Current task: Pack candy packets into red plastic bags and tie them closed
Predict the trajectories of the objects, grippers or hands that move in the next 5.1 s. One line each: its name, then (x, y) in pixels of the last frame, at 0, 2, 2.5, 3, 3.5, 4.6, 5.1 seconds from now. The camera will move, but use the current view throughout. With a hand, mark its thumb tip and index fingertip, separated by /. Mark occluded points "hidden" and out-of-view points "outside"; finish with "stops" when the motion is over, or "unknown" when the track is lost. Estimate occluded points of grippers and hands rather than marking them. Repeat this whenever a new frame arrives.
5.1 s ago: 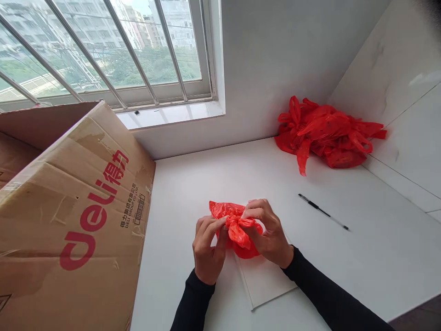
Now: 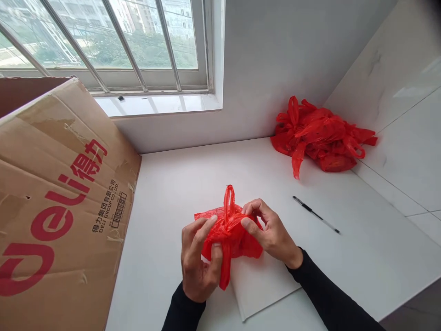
red plastic bag of candy packets: (230, 234) (231, 239) (227, 248) (235, 251) (229, 247) stops
left hand: (215, 240)/(219, 223) (198, 239)/(195, 239) (193, 246)/(199, 249) (208, 263)/(196, 263) (225, 249)/(214, 238) (208, 255)/(183, 239) (210, 256)/(192, 243)

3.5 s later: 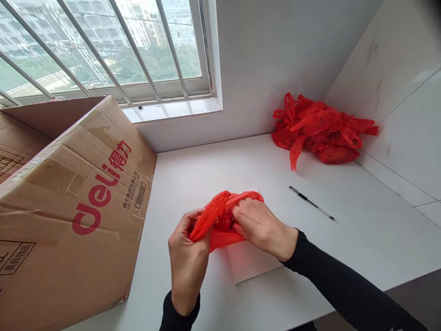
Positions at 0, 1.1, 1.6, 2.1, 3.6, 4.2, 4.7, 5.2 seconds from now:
red plastic bag of candy packets: (222, 222) (220, 223) (221, 223) (221, 225) (230, 229) (227, 231) (227, 232) (232, 234)
left hand: (216, 220)/(209, 213) (203, 223)/(185, 211) (205, 224)/(192, 215) (207, 226)/(193, 216) (215, 229)/(206, 217) (214, 227)/(203, 218) (208, 228)/(200, 219) (200, 227)/(190, 214)
right hand: (240, 220)/(238, 225) (220, 214)/(229, 230) (231, 221)/(225, 227) (224, 227)/(223, 235) (243, 245)/(245, 249) (231, 229)/(226, 238) (234, 243)/(234, 252) (291, 223)/(271, 206)

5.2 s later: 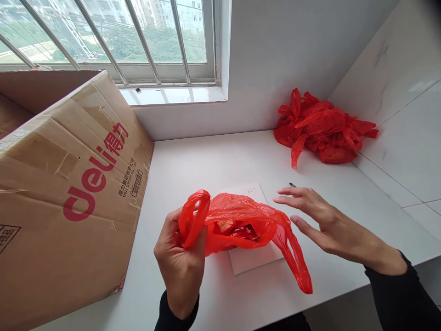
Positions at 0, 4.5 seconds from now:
red plastic bag of candy packets: (238, 225) (249, 247)
left hand: (204, 217)/(193, 203) (219, 259)/(209, 231)
right hand: (295, 216)/(276, 200) (285, 205)/(278, 205)

